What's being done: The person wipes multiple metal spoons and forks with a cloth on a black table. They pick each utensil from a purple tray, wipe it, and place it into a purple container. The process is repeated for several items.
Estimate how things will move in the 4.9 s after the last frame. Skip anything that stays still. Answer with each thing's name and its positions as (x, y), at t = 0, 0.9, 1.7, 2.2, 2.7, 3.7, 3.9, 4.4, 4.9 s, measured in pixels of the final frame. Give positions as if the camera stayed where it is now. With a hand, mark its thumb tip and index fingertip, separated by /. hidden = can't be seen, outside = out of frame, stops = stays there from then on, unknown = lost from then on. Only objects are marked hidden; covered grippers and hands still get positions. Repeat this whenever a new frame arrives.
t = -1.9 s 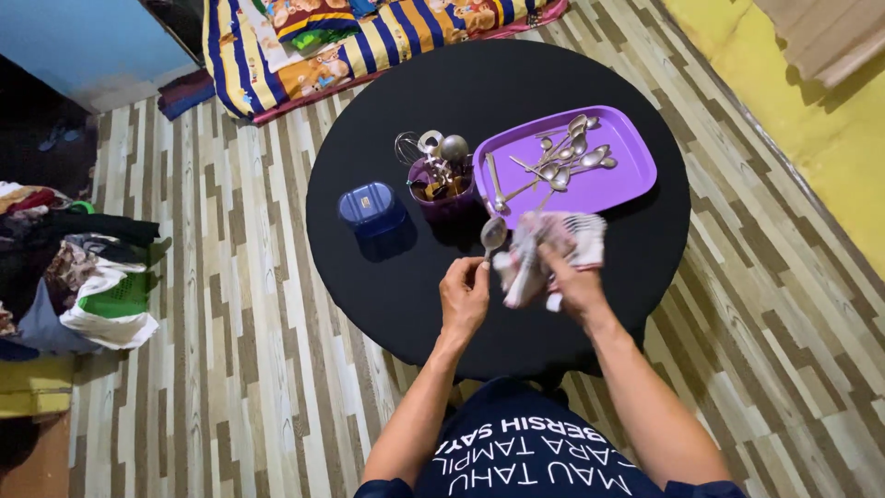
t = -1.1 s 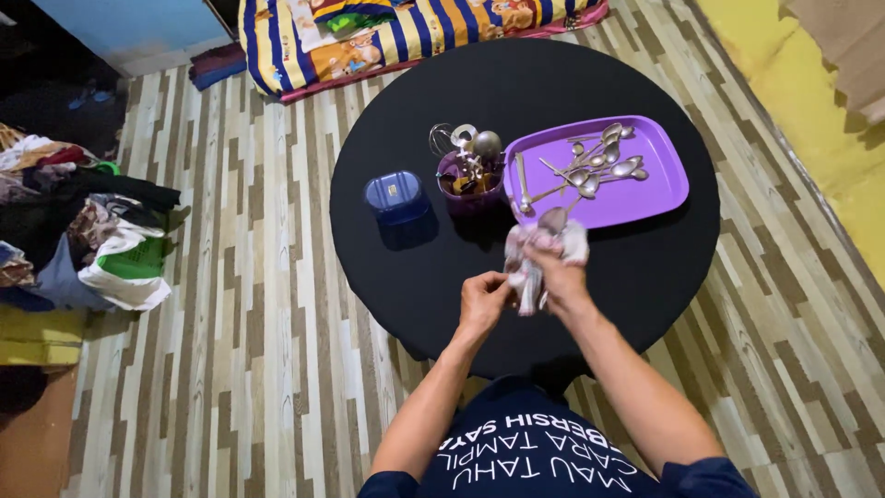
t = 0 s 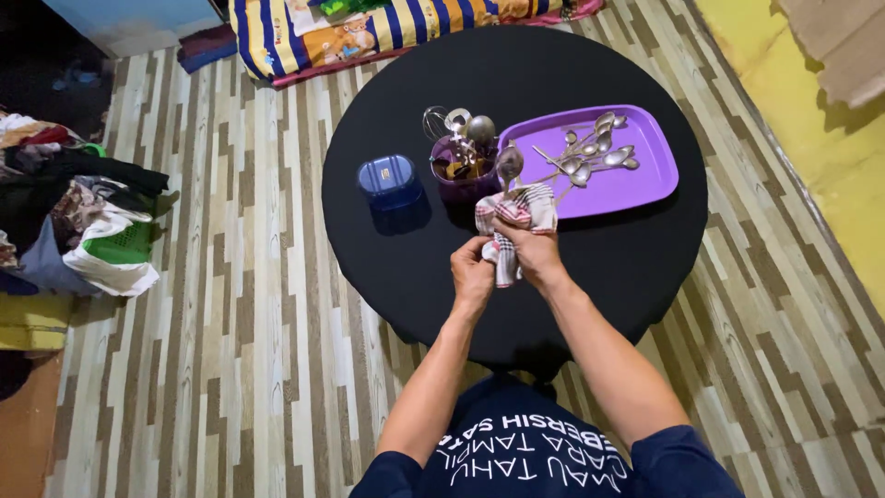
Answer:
red and white checkered cloth: (514, 221) (513, 250) (515, 203) (515, 216) (524, 222) (556, 223) (512, 254) (517, 249) (517, 246)
metal spoon: (503, 192) (490, 206) hidden hidden hidden (482, 221) (501, 224) (517, 212) (524, 203)
left hand: (496, 244)/(500, 239) (490, 210)/(494, 208) (479, 235)/(487, 233) (477, 245)/(483, 246) (495, 251)/(494, 258) (477, 246)/(480, 242) (492, 254)/(496, 248) (494, 258)/(497, 251) (483, 221)/(487, 214)
right hand: (481, 223)/(495, 204) (494, 260)/(498, 244) (498, 204)/(503, 197) (473, 220)/(490, 201) (492, 206)/(505, 198) (532, 221)/(537, 211) (487, 237)/(490, 230) (488, 236)/(497, 229) (493, 239)/(504, 231)

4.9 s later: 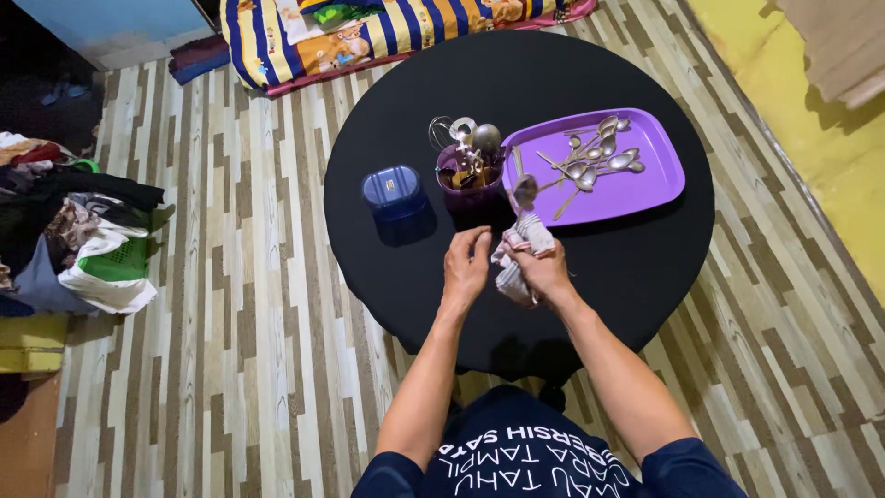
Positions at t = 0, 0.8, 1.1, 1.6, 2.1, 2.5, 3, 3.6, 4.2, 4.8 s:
red and white checkered cloth: (520, 256) (523, 244) (515, 266) (513, 271) (514, 289) stops
metal spoon: (526, 213) (488, 237) (486, 250) (489, 262) (482, 241) (480, 176) (472, 166) (475, 176) (476, 182) (481, 179)
left hand: (486, 234)/(489, 227) (488, 245)/(492, 246) (486, 256)/(488, 258) (490, 268)/(491, 267) (481, 242)/(479, 237) (481, 183)/(484, 177) (465, 171)/(470, 167) (468, 179)/(471, 171) (470, 203)/(469, 191) (473, 203)/(476, 185)
right hand: (496, 250)/(506, 242) (505, 239)/(512, 231) (505, 267)/(513, 257) (513, 273)/(529, 266) (491, 241)/(491, 233) (487, 178)/(486, 170) (474, 173)/(473, 162) (479, 175)/(474, 168) (481, 179)/(476, 175) (490, 185)/(483, 172)

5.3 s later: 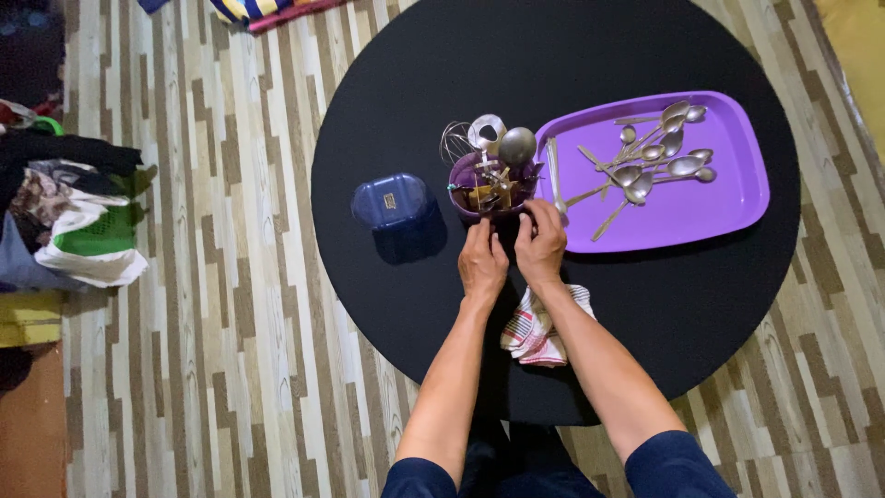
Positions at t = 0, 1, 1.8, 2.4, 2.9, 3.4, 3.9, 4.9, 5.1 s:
bunch of metal spoons: (649, 160) (649, 160) (649, 160) (649, 160) (649, 160) (643, 168) (645, 175) (682, 193) (670, 195)
left hand: (494, 235)/(490, 218) (541, 259)/(516, 219) (660, 246)/(633, 214) (668, 225)/(637, 200) (658, 186)/(636, 164) (625, 156)/(622, 137) (627, 154)/(629, 155) (635, 180)/(633, 180) (649, 193)/(649, 193)
right hand: (525, 213)/(524, 201) (541, 267)/(551, 229) (663, 252)/(671, 221) (699, 224)/(703, 200) (687, 184)/(687, 167) (644, 160)/(640, 151) (645, 158)/(642, 155) (693, 150)/(695, 144) (676, 162)/(667, 169)

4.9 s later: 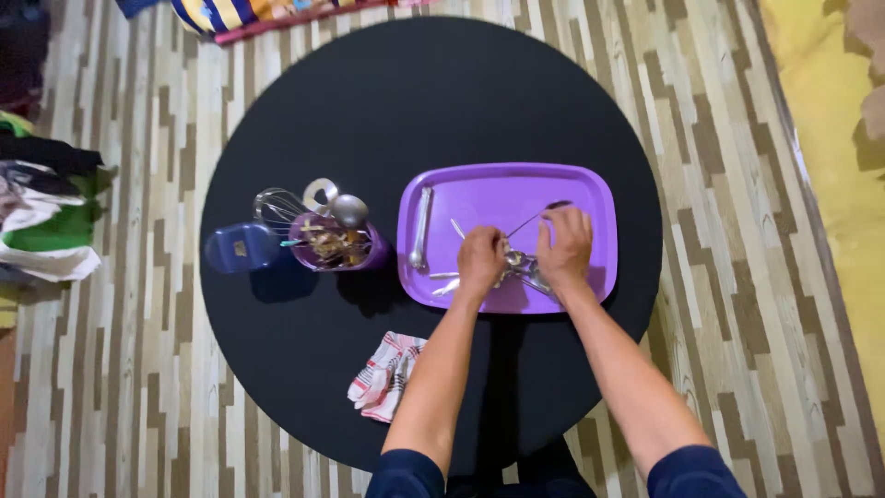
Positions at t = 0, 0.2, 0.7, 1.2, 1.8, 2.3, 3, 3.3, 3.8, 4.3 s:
red and white checkered cloth: (384, 375) (384, 375) (384, 375) (384, 375) (383, 360) (407, 341) (356, 344) (365, 333) (327, 368) (364, 363)
long metal spoon: (535, 219) (542, 219) (516, 239) (440, 281) (368, 288) (340, 304) (360, 322) (352, 325) (338, 330) (324, 335)
left hand: (501, 242)/(500, 241) (517, 255)/(519, 255) (501, 283)/(502, 281) (438, 315)/(438, 303) (367, 312)/(369, 309) (338, 327)/(345, 326) (356, 336)/(358, 335) (351, 351)/(357, 349) (325, 372)/(331, 369) (309, 359)/(313, 357)
right hand: (541, 223)/(541, 219) (535, 230)/(530, 235) (508, 248)/(508, 251) (438, 282)/(439, 282) (395, 330)/(401, 308) (433, 330)/(439, 317) (377, 335)/(386, 319) (379, 322)/(399, 304) (361, 345)/(363, 325) (387, 338)/(398, 327)

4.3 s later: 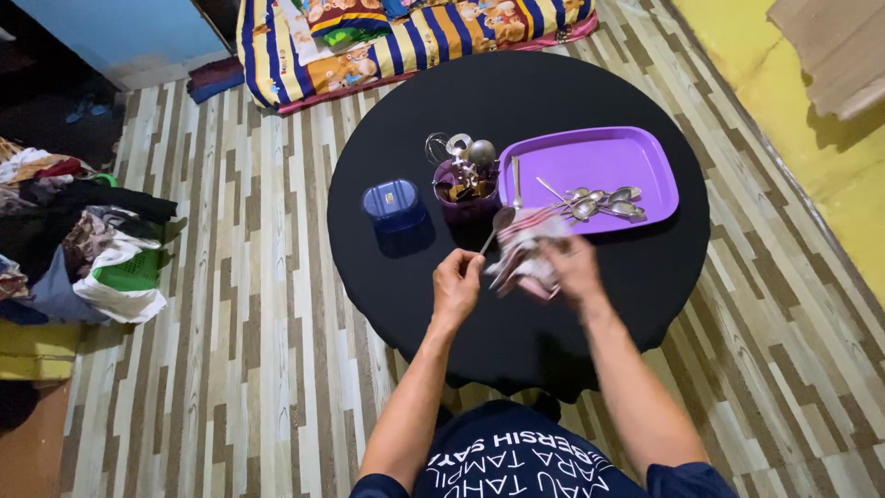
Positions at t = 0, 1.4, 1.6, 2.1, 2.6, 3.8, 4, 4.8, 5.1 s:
red and white checkered cloth: (530, 250) (495, 263) (493, 264) (497, 290) (503, 328) (524, 241) (493, 264) (484, 264) (492, 251)
long metal spoon: (491, 238) (517, 229) (518, 226) (518, 239) (469, 223) (474, 238) (496, 248) (510, 218) (510, 229)
left hand: (479, 260)/(481, 259) (490, 280)/(484, 277) (490, 278)/(484, 276) (476, 260)/(477, 255) (472, 227)/(478, 230) (469, 253)/(472, 255) (490, 267)/(489, 267) (485, 281)/(488, 279) (484, 283)/(481, 275)
right hand: (534, 243)/(540, 236) (499, 242)/(503, 250) (502, 244)/(504, 250) (492, 266)/(500, 271) (499, 312)/(505, 307) (537, 222)/(543, 222) (492, 253)/(497, 250) (485, 248)/(495, 255) (496, 232)/(505, 240)

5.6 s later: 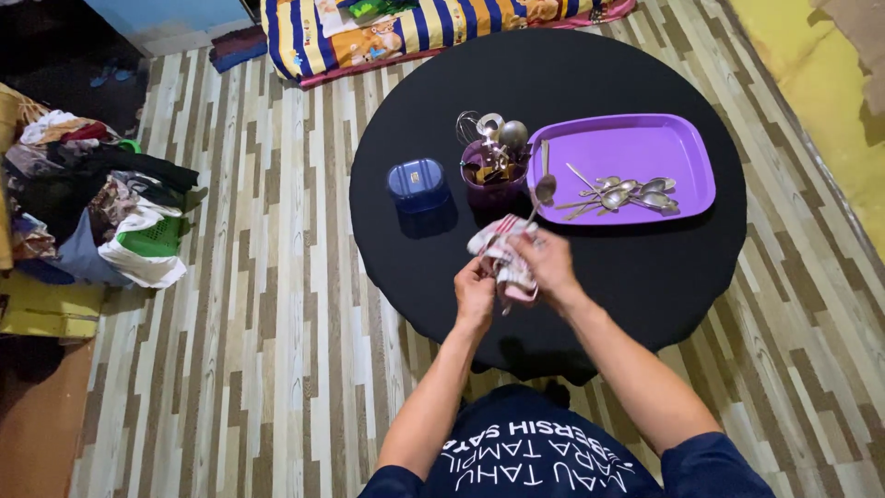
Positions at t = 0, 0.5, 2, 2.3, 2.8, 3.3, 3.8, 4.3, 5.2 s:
red and white checkered cloth: (506, 256) (520, 241) (523, 278) (515, 296) (544, 221) (514, 242) (519, 237) (541, 226) (525, 234)
long metal spoon: (534, 213) (538, 205) (536, 221) (507, 220) hidden hidden hidden (503, 228) (540, 215)
left hand: (494, 277)/(497, 271) (511, 271)/(517, 272) (504, 237)/(506, 225) (515, 225)/(519, 223) (531, 243)/(534, 239) (513, 262)/(510, 258) (507, 261)/(519, 268) (497, 246)/(508, 248) (513, 268)/(510, 269)
right hand: (500, 240)/(508, 246) (516, 220)/(527, 218) (520, 259)/(527, 261) (519, 275)/(526, 276) (544, 215)/(543, 205) (509, 219)/(519, 223) (513, 227)/(523, 215) (556, 201)/(553, 207) (531, 208)/(537, 220)

